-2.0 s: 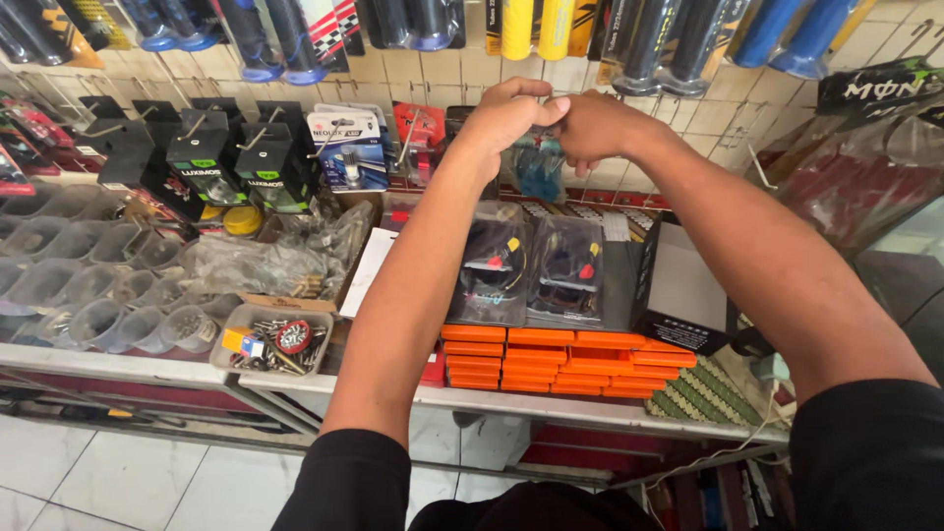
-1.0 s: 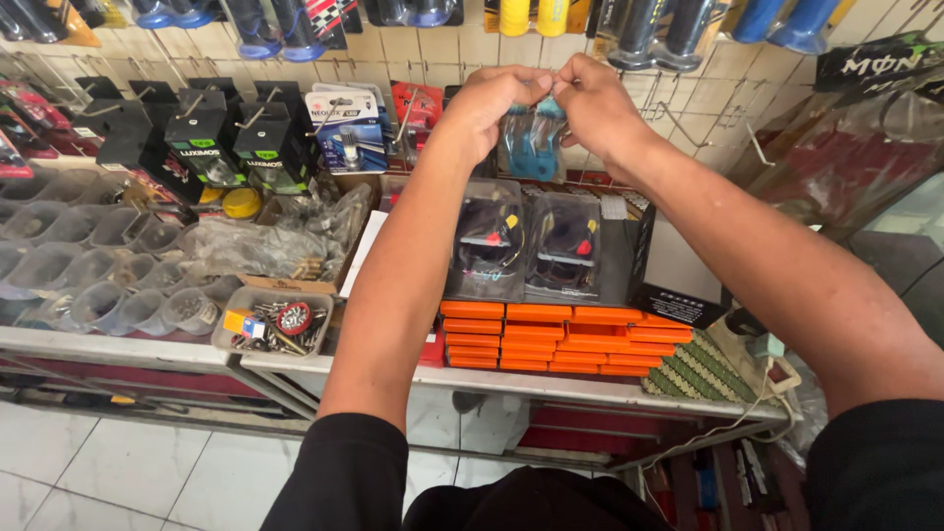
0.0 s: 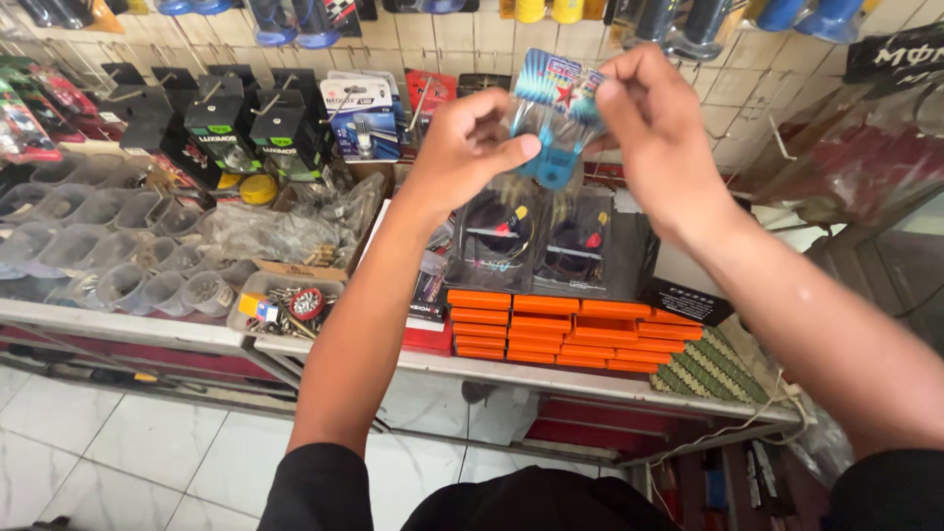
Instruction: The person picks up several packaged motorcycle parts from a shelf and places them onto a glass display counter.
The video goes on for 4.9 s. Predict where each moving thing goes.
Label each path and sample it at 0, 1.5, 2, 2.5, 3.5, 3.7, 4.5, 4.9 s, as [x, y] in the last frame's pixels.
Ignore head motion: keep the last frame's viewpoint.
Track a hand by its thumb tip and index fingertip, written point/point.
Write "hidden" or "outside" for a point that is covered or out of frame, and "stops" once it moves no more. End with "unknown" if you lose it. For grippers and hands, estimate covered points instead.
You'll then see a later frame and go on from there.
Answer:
blue parts pack with red star header: [550, 118] outside outside outside outside outside hidden hidden
left hand: [538, 145]/[531, 117] outside outside outside outside outside unknown
right hand: [601, 86]/[596, 85] outside outside outside unknown

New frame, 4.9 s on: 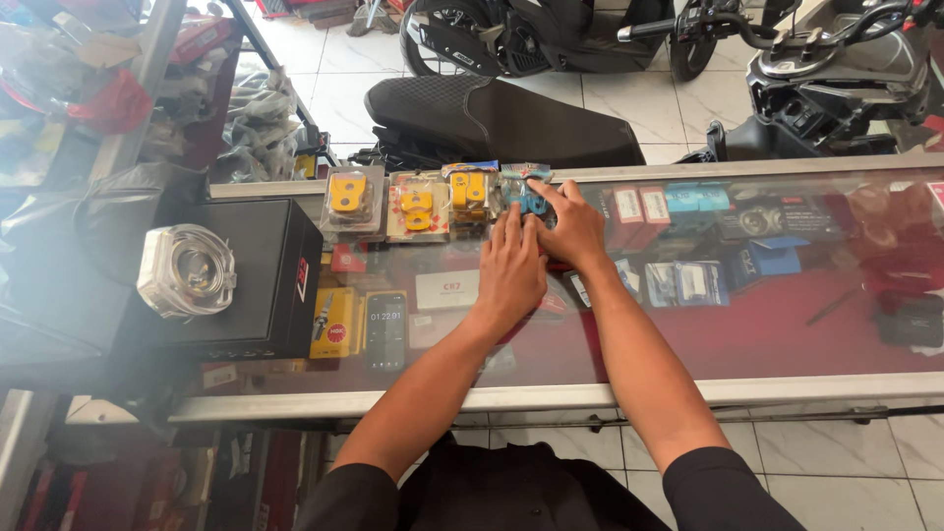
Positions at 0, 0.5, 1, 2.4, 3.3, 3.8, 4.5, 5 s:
left hand: [543, 259]/[530, 215] [536, 253]/[525, 215] [542, 254]/[525, 213] [608, 438]/[639, 396] outside outside unknown
right hand: [531, 218]/[531, 182] [536, 220]/[529, 185] [535, 219]/[531, 188] [621, 445]/[656, 421] outside outside unknown

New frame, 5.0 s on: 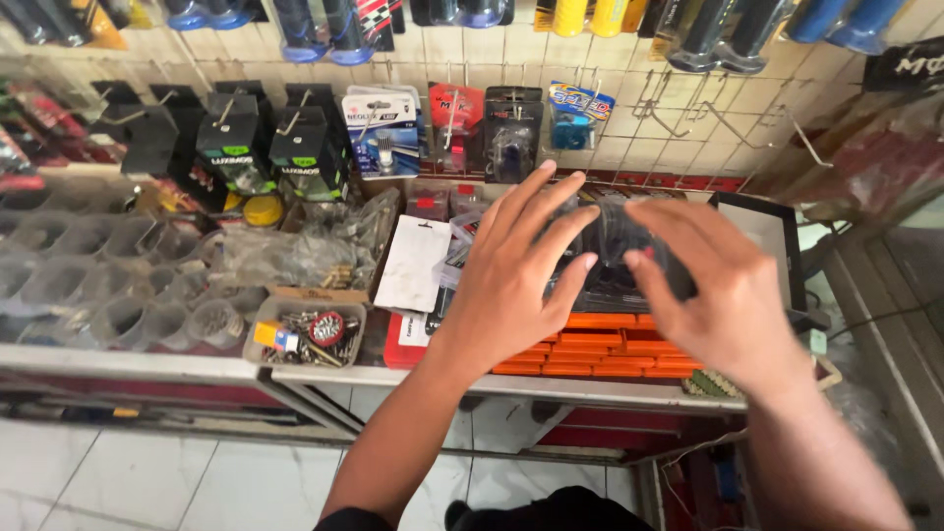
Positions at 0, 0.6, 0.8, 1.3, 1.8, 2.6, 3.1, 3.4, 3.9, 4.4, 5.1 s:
blue parts pack with Speed header: [577, 118] [592, 123] [593, 117] [582, 122] [571, 125] [568, 137] [564, 141] [565, 140] [575, 131] [594, 142] [562, 287]
left hand: [586, 258]/[590, 213] [606, 113]/[602, 96] [621, 88]/[612, 87] [614, 80]/[596, 92] [607, 84]/[590, 90] [602, 83]/[593, 79] [586, 90]/[585, 85] [580, 100]/[587, 90] [596, 88]/[596, 81] [621, 134]/[595, 98] [590, 318]/[568, 289]
right hand: [635, 256]/[636, 208] [628, 164]/[614, 124] [620, 153]/[619, 123] [615, 151]/[606, 110] [597, 138]/[586, 118] [611, 121]/[595, 115] [617, 108]/[595, 105] [620, 106]/[596, 103] [642, 88]/[617, 82] [673, 121]/[644, 104] [603, 332]/[633, 258]

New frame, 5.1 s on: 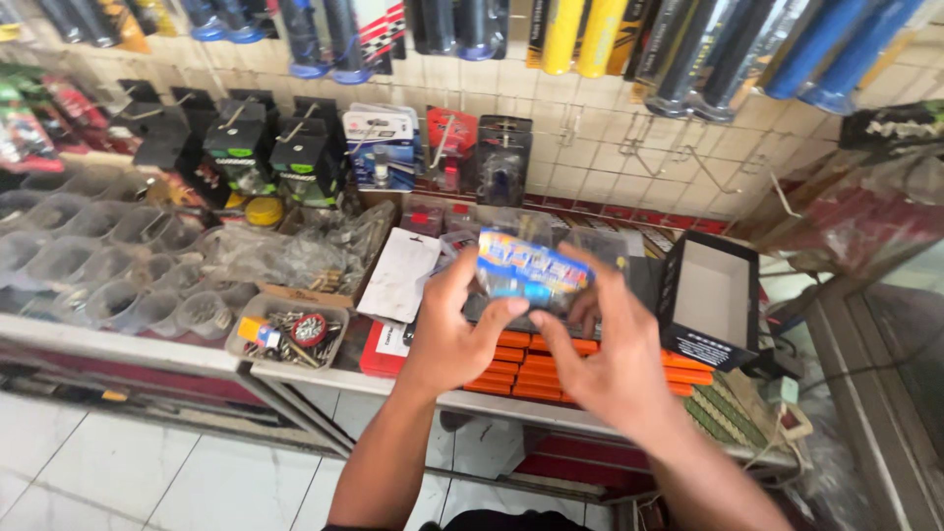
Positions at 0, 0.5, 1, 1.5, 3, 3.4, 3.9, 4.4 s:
blue parts pack with Speed header: [528, 280] [449, 432] outside outside hidden hidden hidden hidden
left hand: [525, 299]/[512, 273] [446, 434]/[438, 386] outside/[373, 502] outside unknown
right hand: [539, 316]/[568, 248] [458, 448]/[470, 410] outside/[399, 526] outside unknown

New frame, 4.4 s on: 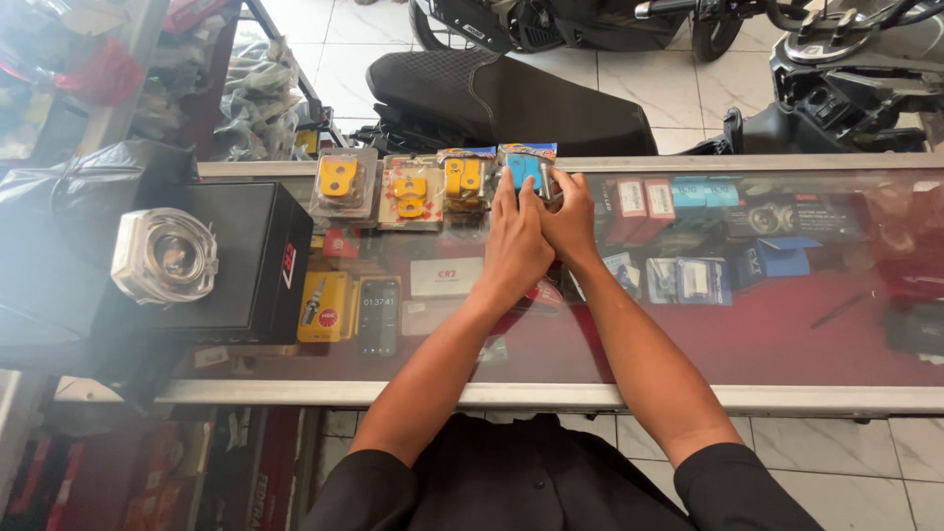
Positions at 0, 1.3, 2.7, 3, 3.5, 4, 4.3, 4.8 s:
left hand: [532, 232]/[524, 180] [646, 394]/[681, 364] outside outside outside unknown
right hand: [527, 196]/[546, 170] [665, 428]/[705, 413] outside outside unknown

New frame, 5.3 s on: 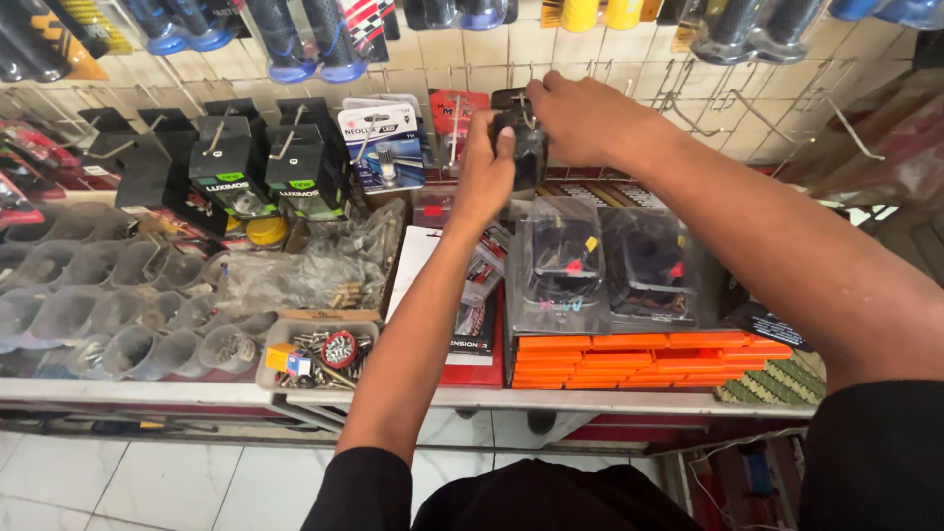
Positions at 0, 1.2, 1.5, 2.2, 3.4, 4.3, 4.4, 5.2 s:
black blister pack with purple parts: [521, 139] [510, 134] [501, 225] [473, 440] outside hidden hidden hidden
left hand: [508, 132]/[500, 116] [487, 114]/[485, 102] [470, 191]/[471, 175] [410, 408]/[407, 379] outside unknown
right hand: [544, 141]/[543, 100] [553, 113]/[530, 73] [547, 236]/[520, 152] [500, 503]/[511, 413] outside outside outside unknown

